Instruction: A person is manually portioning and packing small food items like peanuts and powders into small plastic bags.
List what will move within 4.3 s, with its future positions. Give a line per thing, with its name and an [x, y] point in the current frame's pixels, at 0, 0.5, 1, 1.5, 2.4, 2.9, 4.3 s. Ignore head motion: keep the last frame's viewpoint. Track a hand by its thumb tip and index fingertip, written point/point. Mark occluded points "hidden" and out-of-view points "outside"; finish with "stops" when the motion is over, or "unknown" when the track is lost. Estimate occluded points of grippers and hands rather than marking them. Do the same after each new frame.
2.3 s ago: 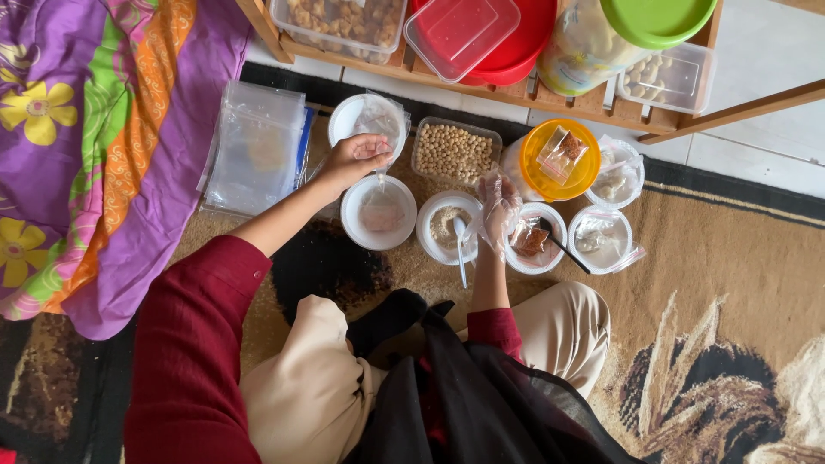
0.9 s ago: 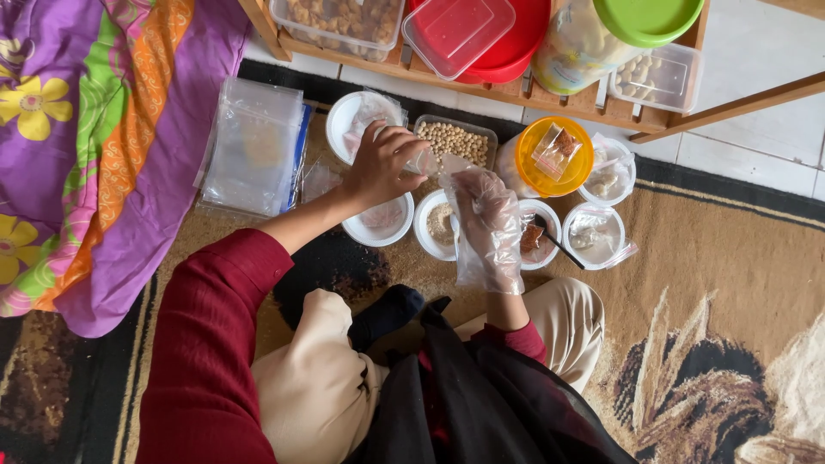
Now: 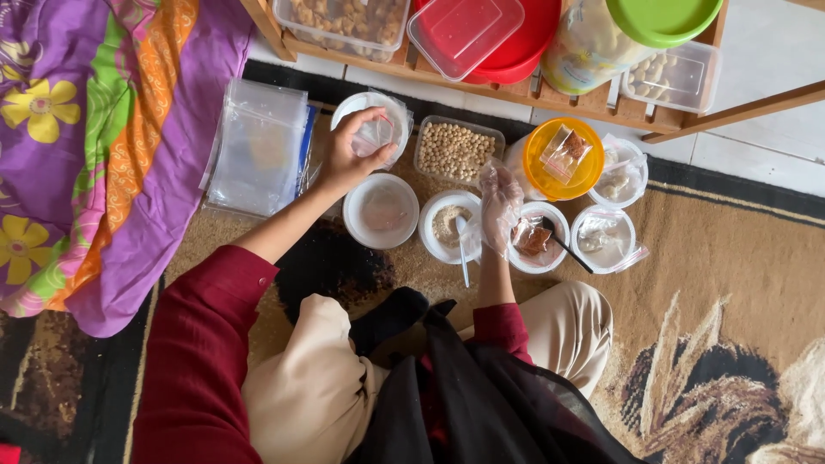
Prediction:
small clear plastic bag: [371, 137] [380, 144] [408, 161] [419, 173] [387, 162] [380, 157] [411, 159]
left hand: [399, 147]/[387, 108] [401, 160]/[394, 124] [418, 174]/[419, 139] [433, 187]/[436, 159] [403, 166]/[403, 139] [398, 161]/[396, 133] [424, 173]/[424, 142]
right hand: [486, 160]/[484, 164] [512, 167]/[510, 174] [501, 182]/[500, 183] [464, 191]/[456, 195] [484, 169]/[481, 167] [479, 156]/[477, 160] [514, 166]/[511, 168]

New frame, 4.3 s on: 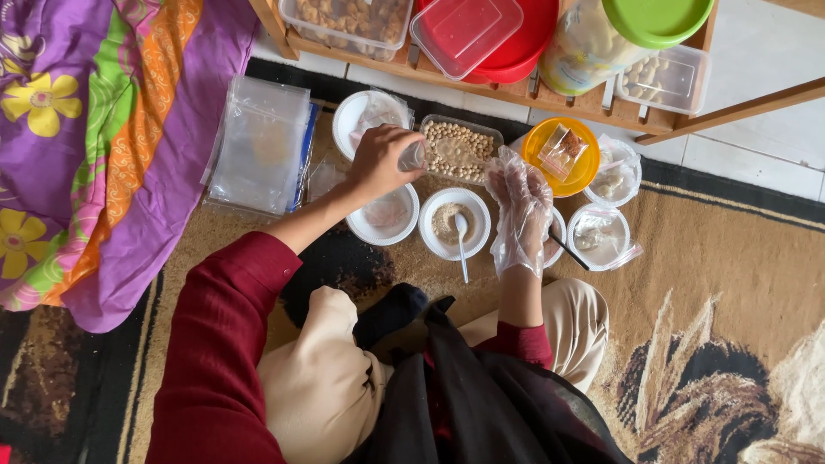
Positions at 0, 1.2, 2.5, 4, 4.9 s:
small clear plastic bag: [412, 156] [390, 140] [403, 176] [389, 154] [394, 154]
clear plastic spoon: [462, 156] [478, 159] [466, 159] [477, 160] hidden
left hand: [425, 170]/[425, 139] [409, 145]/[401, 117] [403, 146]/[430, 155] [370, 128]/[413, 120] [378, 125]/[418, 125]
right hand: [514, 163]/[511, 164] [495, 159]/[492, 157] [518, 164]/[513, 167] [496, 160]/[494, 156] [478, 159]/[476, 163]

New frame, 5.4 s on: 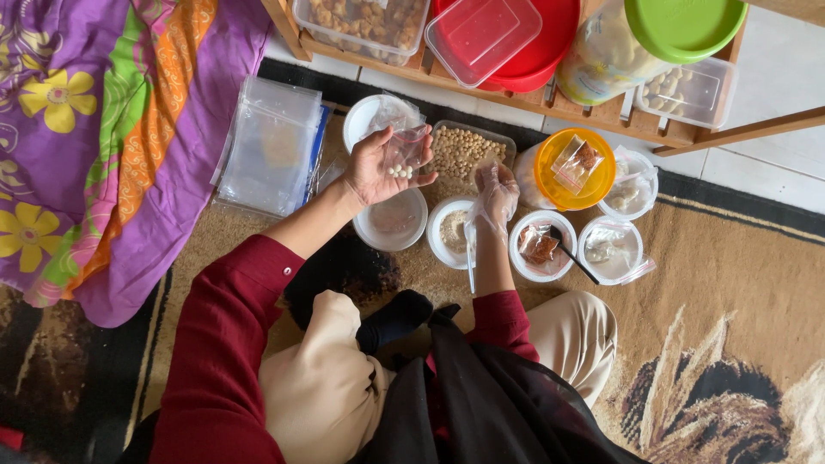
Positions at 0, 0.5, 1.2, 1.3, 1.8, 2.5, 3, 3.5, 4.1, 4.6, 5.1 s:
small clear plastic bag: [404, 155] [415, 175] [432, 197] [432, 197] [435, 193] [442, 187] [404, 172] [404, 176] [420, 186] [434, 203] [447, 205]
clear plastic spoon: hidden [473, 146] [488, 175] [485, 176] [485, 165] [476, 165] [481, 172] [484, 168] [487, 162] [490, 175] [487, 176]
left hand: [391, 125]/[430, 125] [414, 146]/[438, 155] [434, 163]/[459, 186] [435, 163]/[459, 186] [436, 161]/[461, 183] [441, 155]/[469, 172] [402, 144]/[427, 154] [403, 149]/[430, 158] [424, 158]/[445, 172] [432, 170]/[459, 187] [441, 169]/[473, 189]
right hand: [495, 160]/[493, 164] [529, 149]/[525, 154] [545, 157]/[551, 164] [543, 157]/[550, 162] [549, 152]/[554, 154] [507, 145]/[504, 142] [497, 177]/[491, 176] [488, 167]/[489, 171] [538, 174]/[537, 176] [559, 173]/[561, 172] [553, 163]/[558, 167]

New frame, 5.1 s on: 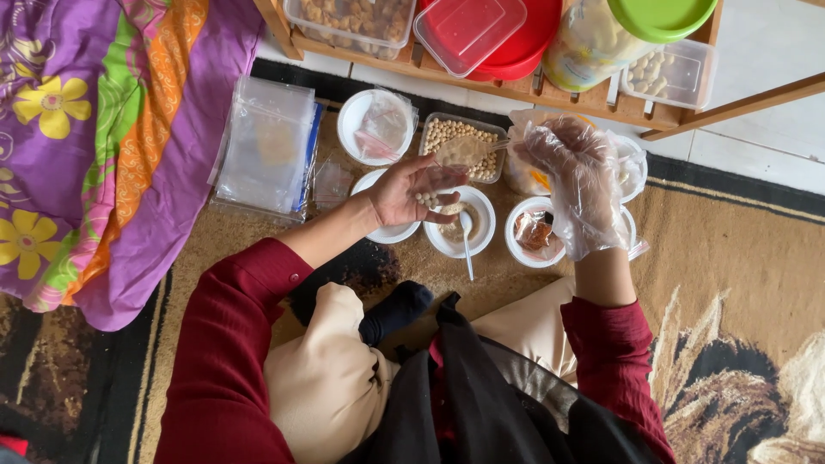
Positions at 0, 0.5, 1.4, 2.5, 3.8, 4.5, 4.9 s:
small clear plastic bag: [437, 187] [440, 183] [444, 185] [381, 170] [398, 172] stops
left hand: [430, 150]/[462, 171] [435, 142]/[458, 169] [439, 151]/[469, 168] [374, 143]/[400, 150] [396, 146]/[419, 155] stops
right hand: [534, 134]/[540, 138] [514, 143]/[515, 141] [519, 131]/[511, 133] [509, 172]/[509, 180] [493, 175]/[491, 173] [504, 179]/[503, 182] [508, 176]/[508, 181]

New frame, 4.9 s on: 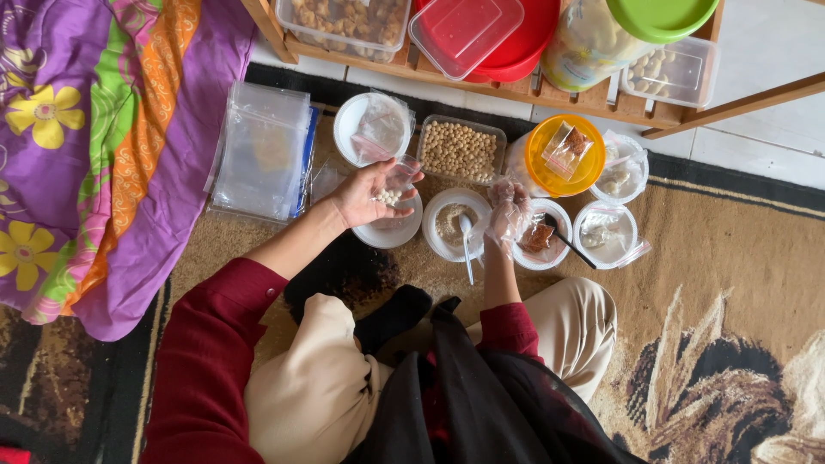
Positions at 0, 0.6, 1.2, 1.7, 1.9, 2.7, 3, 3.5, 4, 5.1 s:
small clear plastic bag: [396, 183] [414, 193] [430, 212] [434, 207] [417, 207] [396, 195] [398, 196] [406, 197] [431, 202] [456, 221]
clear plastic spoon: hidden [481, 165] [475, 187] [463, 188] [473, 160] hidden hidden [473, 168] [479, 178] [503, 197]
left hand: [393, 156]/[416, 163] [416, 164]/[440, 175] [427, 180]/[452, 200] [424, 173]/[456, 193] [410, 171]/[442, 190] [387, 166]/[415, 181] [392, 168]/[420, 183] [405, 168]/[429, 185] [432, 168]/[454, 187] [459, 188]/[479, 209]
right hand: [508, 179]/[508, 185] [538, 186]/[539, 189] [542, 180]/[545, 178] [513, 174]/[510, 178] [542, 157]/[549, 163] [499, 181]/[494, 184] [502, 181]/[500, 187] [515, 184]/[515, 191] [545, 195]/[550, 194] [585, 198]/[593, 203]

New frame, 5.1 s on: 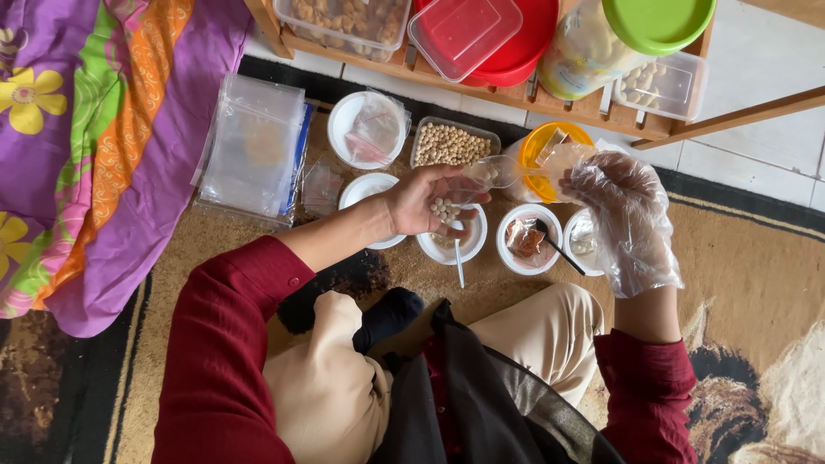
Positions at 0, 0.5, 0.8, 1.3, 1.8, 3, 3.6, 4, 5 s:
small clear plastic bag: [455, 198] [461, 209] [461, 205] [406, 174] [363, 194] [365, 193] [368, 192] [364, 191] [439, 221]
clear plastic spoon: [503, 171] [504, 181] [512, 179] [499, 160] hidden hidden [469, 167] [468, 170] [490, 181]
left hand: [459, 165]/[477, 187] [467, 178]/[485, 199] [466, 176]/[488, 198] [402, 141]/[432, 155] [349, 165]/[383, 176] [353, 162]/[385, 174] [358, 162]/[387, 174] [355, 160]/[385, 174] [439, 190]/[461, 203]
right hand: [581, 171]/[588, 177] [589, 186]/[589, 173] [614, 194]/[623, 175] [535, 187]/[532, 183] [496, 182]/[497, 185] [478, 173]/[480, 172] [470, 168]/[468, 169] [473, 172]/[471, 174] [550, 190]/[558, 197]

